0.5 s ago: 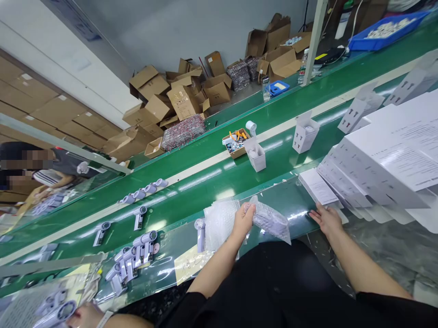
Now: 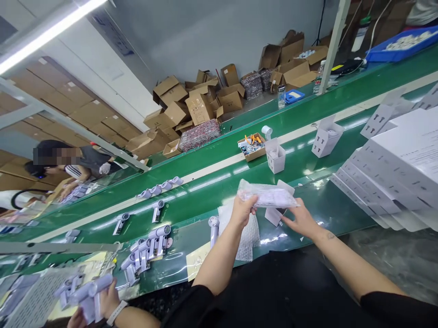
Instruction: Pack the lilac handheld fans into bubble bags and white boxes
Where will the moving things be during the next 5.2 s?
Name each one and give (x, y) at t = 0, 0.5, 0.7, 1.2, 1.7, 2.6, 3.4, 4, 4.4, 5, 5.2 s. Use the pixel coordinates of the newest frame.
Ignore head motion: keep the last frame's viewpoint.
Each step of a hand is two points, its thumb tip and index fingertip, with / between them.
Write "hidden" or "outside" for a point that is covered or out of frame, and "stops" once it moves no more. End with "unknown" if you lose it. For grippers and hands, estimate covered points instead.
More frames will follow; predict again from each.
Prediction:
lilac handheld fan: (271, 197) (277, 208) (273, 208) hidden hidden hidden hidden hidden hidden hidden hidden
lilac handheld fan: (214, 230) (214, 230) (214, 230) (213, 230) (248, 218) (287, 238) (288, 235) (298, 240) (293, 218) (273, 193) (269, 193)
clear bubble bag: (267, 195) (276, 206) (273, 207) (243, 168) hidden hidden hidden hidden hidden hidden hidden
clear bubble bag: hidden hidden hidden hidden hidden (244, 215) (268, 200) (298, 238) (294, 219) (269, 190) (268, 191)
white product box: (279, 208) (279, 207) (275, 205) (240, 170) (274, 157) stops
white product box: hidden hidden hidden hidden hidden hidden hidden hidden (405, 181) (290, 206) (283, 204)
left hand: (255, 196)/(250, 194) (286, 216)/(278, 206) (283, 226)/(278, 214) (215, 238)/(211, 238) (244, 230)/(249, 233) (254, 225)/(253, 225) (276, 223)/(280, 222) (287, 239)/(287, 206) (289, 214)/(287, 211) (247, 184)/(247, 184) (255, 184)/(252, 185)
right hand: (284, 216)/(283, 207) (280, 221)/(278, 212) (281, 217)/(277, 208) (251, 172)/(244, 167) (245, 214)/(245, 215) (282, 232)/(279, 227) (280, 220)/(286, 222) (309, 227)/(314, 234) (366, 197)/(390, 195) (299, 206)/(303, 203) (287, 211)/(287, 203)

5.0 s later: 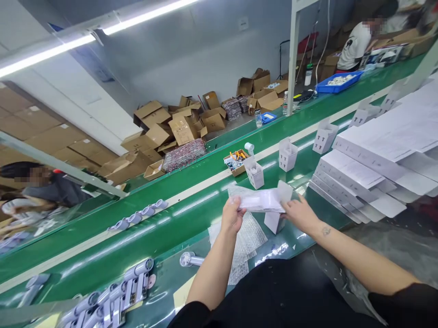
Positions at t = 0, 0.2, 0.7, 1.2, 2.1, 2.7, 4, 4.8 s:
lilac handheld fan: (260, 201) (257, 203) (270, 211) hidden hidden hidden hidden hidden
lilac handheld fan: (192, 261) (192, 261) (192, 261) (189, 261) (269, 217) (276, 241) hidden (275, 225)
clear bubble bag: (257, 200) (256, 201) (269, 209) hidden hidden hidden hidden hidden
clear bubble bag: hidden hidden hidden hidden (245, 225) (251, 220) (272, 233) (275, 224)
white product box: (276, 211) (270, 212) (273, 208) (265, 194) (254, 174) stops
left hand: (236, 197)/(236, 197) (244, 196)/(240, 197) (277, 220)/(275, 210) (200, 250)/(199, 254) (256, 248)/(257, 245) (252, 229)/(255, 229) (276, 237)/(275, 239) (267, 211)/(263, 212)
right hand: (285, 212)/(288, 208) (276, 218)/(274, 211) (275, 227)/(273, 215) unknown

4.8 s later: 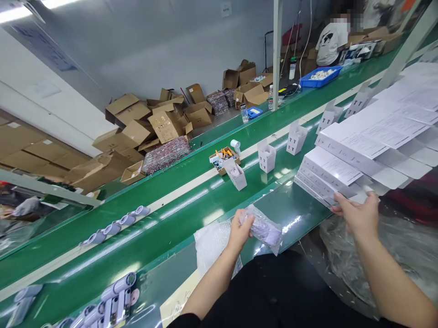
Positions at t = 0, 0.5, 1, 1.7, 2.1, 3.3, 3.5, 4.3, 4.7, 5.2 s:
lilac handheld fan: (263, 230) (247, 205) (249, 209) hidden hidden hidden hidden hidden hidden hidden
clear bubble bag: (263, 229) (241, 204) (248, 204) (233, 197) (209, 191) hidden hidden hidden hidden hidden
white product box: (335, 173) (257, 213) (249, 212) (224, 194) (196, 196) stops
stack of bubble bags: (214, 248) (214, 248) (214, 248) (217, 250) (220, 252) (225, 249) (226, 251) (224, 246) (230, 244) (219, 248)
left hand: (254, 216)/(251, 216) (224, 199)/(224, 200) (248, 212)/(244, 205) (239, 240)/(243, 239) (226, 275)/(237, 279) (225, 285)/(223, 287) (221, 297)/(219, 293) (214, 268)/(214, 264) (204, 274)/(192, 270) (176, 280)/(172, 286)
right hand: (333, 193)/(350, 190) (269, 217)/(267, 214) (252, 225)/(248, 219) (239, 204)/(235, 197) (215, 192)/(210, 187) (228, 284)/(218, 259) (228, 277)/(219, 259) (235, 223)/(231, 230) (231, 231)/(237, 216) (229, 252)/(232, 242)

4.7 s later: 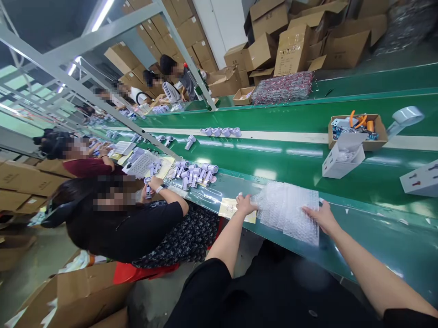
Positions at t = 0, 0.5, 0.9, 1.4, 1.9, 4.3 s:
stack of bubble bags: (289, 210) (280, 204) (284, 206) (300, 216) (306, 226) (274, 208)
left hand: (258, 208)/(250, 197) (246, 197)/(241, 197) (273, 224)/(278, 208) (297, 234)/(294, 237) (304, 232)/(300, 227) (256, 205)/(256, 207)
right hand: (304, 205)/(317, 198) (290, 218)/(295, 212) (296, 202)/(294, 197) (329, 209)/(333, 215) (335, 207)/(332, 206) (297, 225)/(300, 215)

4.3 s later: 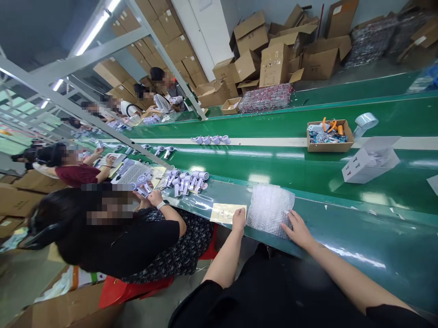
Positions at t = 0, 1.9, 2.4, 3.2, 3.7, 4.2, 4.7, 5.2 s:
clear bubble bag: hidden hidden hidden (278, 209) (289, 218) (296, 210) (306, 218) (308, 226)

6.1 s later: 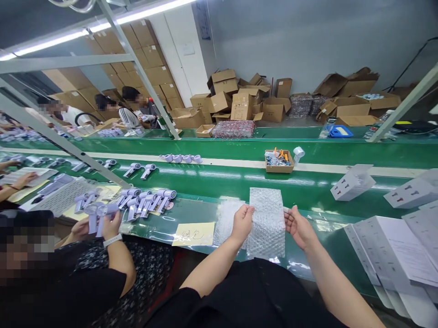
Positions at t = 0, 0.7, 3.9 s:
clear bubble bag: (266, 222) (288, 237) (225, 212)
left hand: (254, 207)/(254, 215) (280, 200)/(277, 207) (223, 205)/(225, 205)
right hand: (289, 207)/(281, 212) (298, 220)/(296, 220) (247, 226)/(246, 218)

